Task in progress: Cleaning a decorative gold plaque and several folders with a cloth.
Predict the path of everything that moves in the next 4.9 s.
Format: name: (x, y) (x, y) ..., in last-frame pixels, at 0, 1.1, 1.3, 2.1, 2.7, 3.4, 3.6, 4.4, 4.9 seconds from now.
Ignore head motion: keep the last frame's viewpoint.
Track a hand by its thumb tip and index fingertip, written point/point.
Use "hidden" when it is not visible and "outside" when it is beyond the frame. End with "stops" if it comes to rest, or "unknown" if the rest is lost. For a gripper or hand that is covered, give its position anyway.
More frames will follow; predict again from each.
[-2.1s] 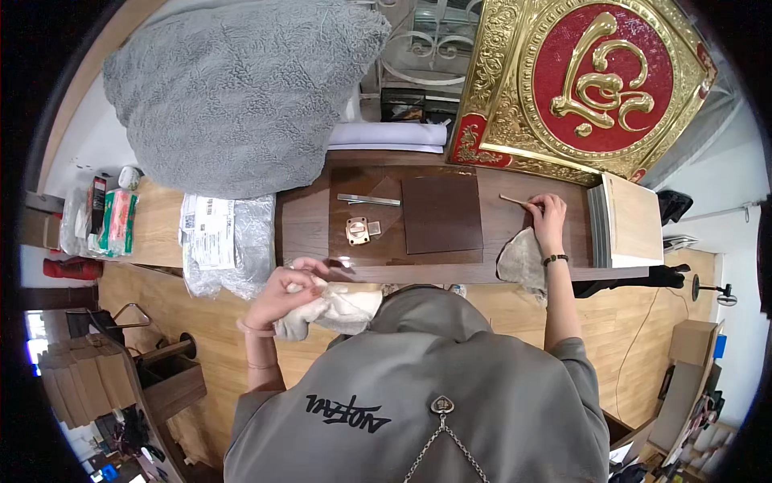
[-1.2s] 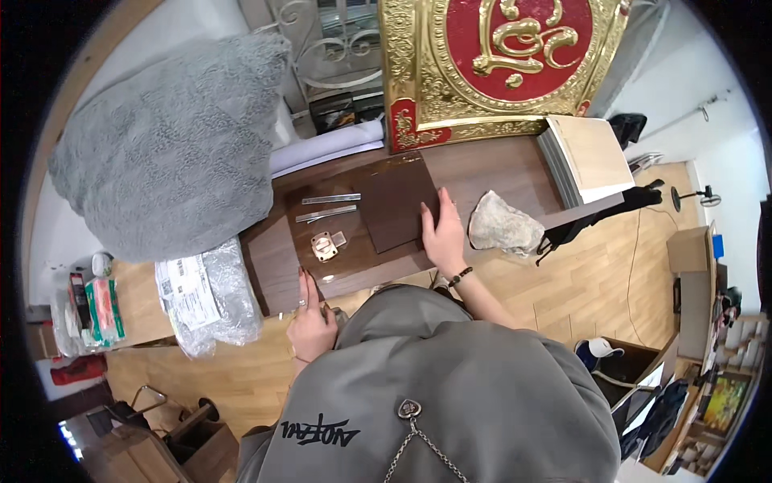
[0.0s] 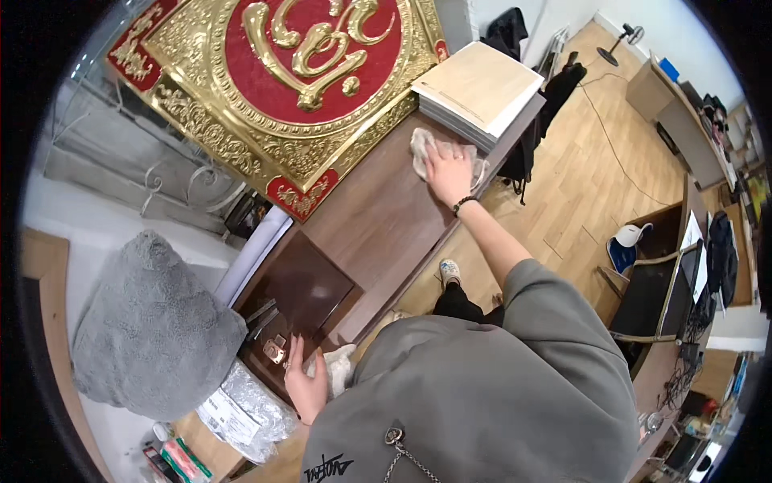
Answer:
beige-grey cloth: (437, 155) (615, 295) (602, 238) (423, 210) (352, 246) (338, 249) stops
off-white cloth: (334, 367) (546, 217) (545, 224) (463, 231) (397, 163) (434, 173) (457, 189) (525, 90) (556, 112)
stack of folders: (478, 91) (478, 91) (478, 91) (478, 91) (478, 91) (478, 91) (478, 91) (464, 103) (492, 120)
left hand: (315, 353)/(300, 338) (536, 193)/(538, 190) (541, 196)/(540, 198) (424, 219)/(413, 213) (328, 247)/(323, 236) (389, 180)/(376, 170) (408, 172)/(396, 166) (441, 133)/(437, 131) (462, 154)/(462, 153)
right hand: (425, 162)/(427, 146) (626, 299)/(623, 286) (601, 236)/(589, 228) (463, 214)/(436, 200) (407, 180)/(390, 159) (451, 181)/(427, 163) (469, 180)/(440, 166) (505, 70)/(493, 78) (541, 90)/(530, 99)

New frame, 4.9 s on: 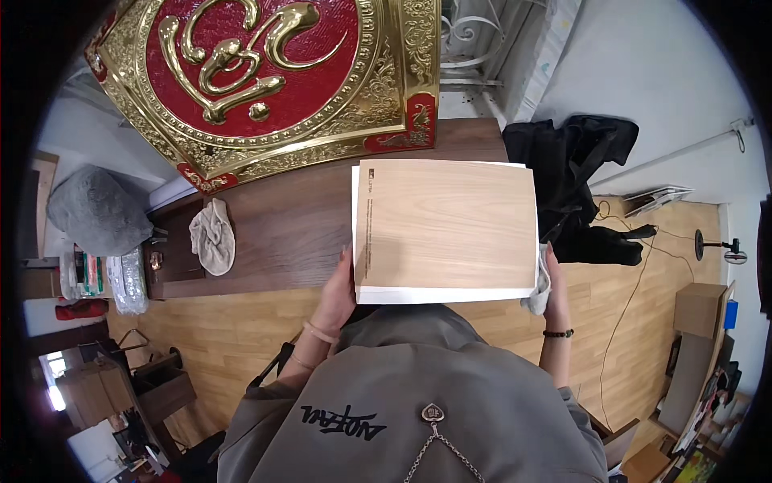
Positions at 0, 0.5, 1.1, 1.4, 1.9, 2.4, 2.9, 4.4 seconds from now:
beige-grey cloth: (212, 237) (212, 237) (212, 237) (212, 237) (212, 237) (212, 237) (212, 237) (141, 288)
off-white cloth: (539, 285) (547, 297) (536, 299) (472, 301) (405, 285) (417, 270) (435, 187) (391, 244)
stack of folders: (445, 231) (448, 231) (400, 244) (321, 266) (275, 267) (280, 263) (284, 220) (314, 193)
left hand: (341, 248)/(364, 240) (348, 260)/(378, 267) (310, 266)/(337, 269) (234, 269)/(263, 287) (190, 258)/(226, 294) (223, 324)/(195, 249) (212, 271)/(191, 224) (146, 243)/(130, 208)
right hand: (550, 248)/(531, 243) (538, 254)/(527, 254) (515, 244)/(500, 242) (423, 235)/(413, 247) (345, 229)/(351, 247) (356, 218)/(361, 235) (416, 206)/(420, 144) (360, 232)/(369, 166)

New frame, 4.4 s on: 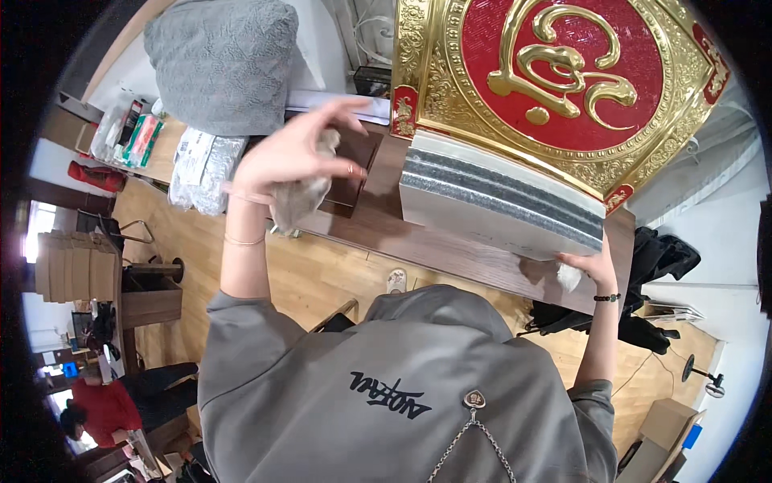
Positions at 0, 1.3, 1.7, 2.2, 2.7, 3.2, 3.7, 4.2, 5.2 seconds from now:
beige-grey cloth: (302, 193) (339, 224) (344, 208) (331, 223) (338, 235) (535, 256) (592, 292) (619, 268) (618, 221)
off-white cloth: (569, 275) (541, 262) (552, 265) (560, 235) (426, 193) (437, 178) stops
stack of folders: (502, 199) (454, 229) (468, 233) (449, 213) stops
left hand: (354, 143)/(346, 88) (399, 202)/(400, 203) (354, 231)/(342, 198) (400, 257)/(361, 202) (364, 256)/(352, 192) (542, 175)/(539, 139) (594, 282)/(614, 260) (595, 284)/(620, 282) (552, 276)/(553, 244)
right hand: (560, 257)/(576, 210) (529, 222)/(519, 224) (540, 226)/(532, 228) (556, 212)/(566, 202) (414, 182)/(430, 150) (554, 283)/(547, 251) (598, 285)/(591, 275) (627, 312)/(630, 297) (610, 224)/(617, 208)

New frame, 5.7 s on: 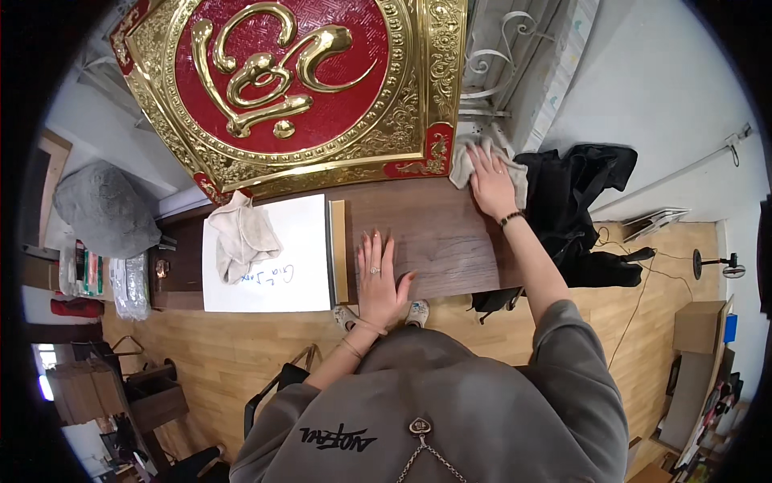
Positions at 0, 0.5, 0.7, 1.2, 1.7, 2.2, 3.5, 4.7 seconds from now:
beige-grey cloth: (485, 167) (442, 222) (429, 224) (388, 215) (376, 213) (315, 189) (492, 208) (480, 159)
left hand: (409, 272)/(387, 238) (402, 282)/(381, 246) (396, 280)/(377, 246) (330, 270)/(320, 247) (334, 267)/(323, 244) (332, 269)/(324, 246) (327, 267)/(321, 245) outside/(206, 472)
right hand: (474, 177)/(470, 154) (443, 238)/(428, 216) (429, 250)/(417, 229) (389, 233)/(373, 214) (364, 232)/(354, 214) (325, 189)/(316, 179) (474, 235)/(472, 218) (482, 174)/(473, 156)

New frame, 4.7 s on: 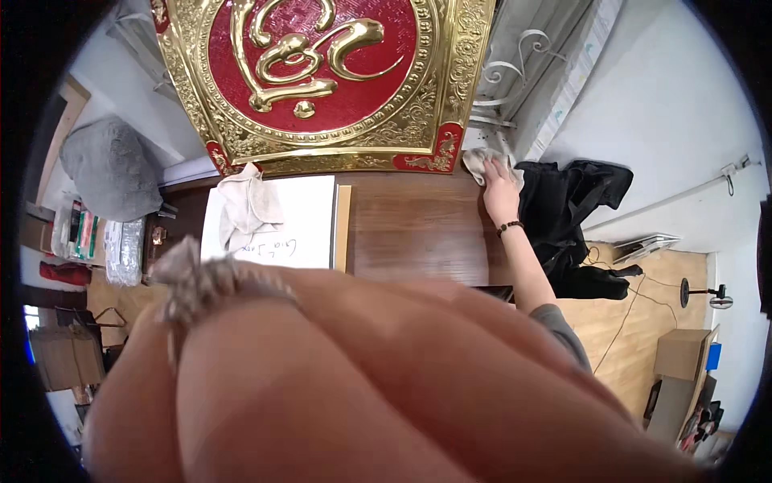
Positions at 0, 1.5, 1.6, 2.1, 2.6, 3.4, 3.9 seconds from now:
beige-grey cloth: (489, 165) (437, 196) (405, 210) (410, 202) (370, 22) (326, 29) (297, 46)
left hand: (218, 449)/(207, 382) (206, 126)/(175, 128) (225, 111)/(175, 115) (248, 111)/(193, 101) (244, 115)/(194, 105) stops
right hand: (489, 180)/(483, 162) (442, 216)/(433, 198) (417, 225)/(402, 210) (415, 216)/(409, 200) (365, 48)/(365, 26) (344, 33)/(328, 19) (321, 47)/(301, 42)

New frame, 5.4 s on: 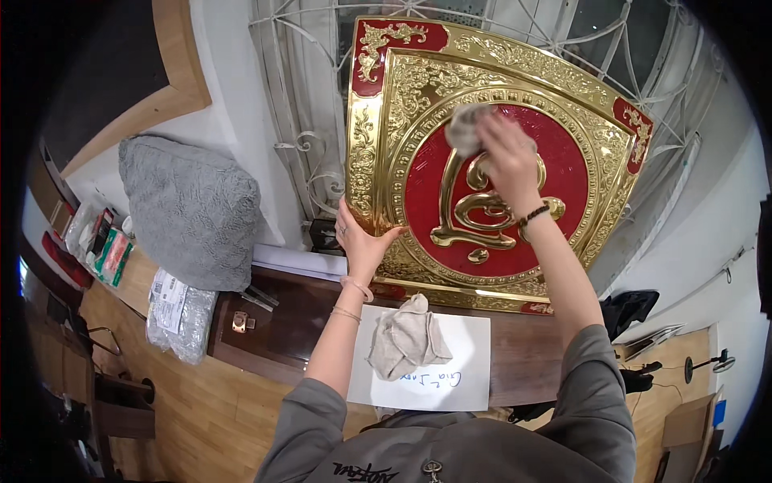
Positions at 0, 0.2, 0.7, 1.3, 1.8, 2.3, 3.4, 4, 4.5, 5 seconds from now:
beige-grey cloth: (472, 128) (456, 177) (463, 184) (490, 308) (485, 309) (473, 342) (644, 164) (633, 137) (604, 84) (398, 64)
right hand: (490, 144)/(480, 129) (459, 190)/(451, 180) (480, 207)/(467, 189) (510, 289)/(488, 275) (517, 329)/(503, 304) (513, 349)/(502, 330) (626, 176)/(644, 165) (613, 150)/(625, 131) (580, 98)/(594, 76) (424, 87)/(395, 62)

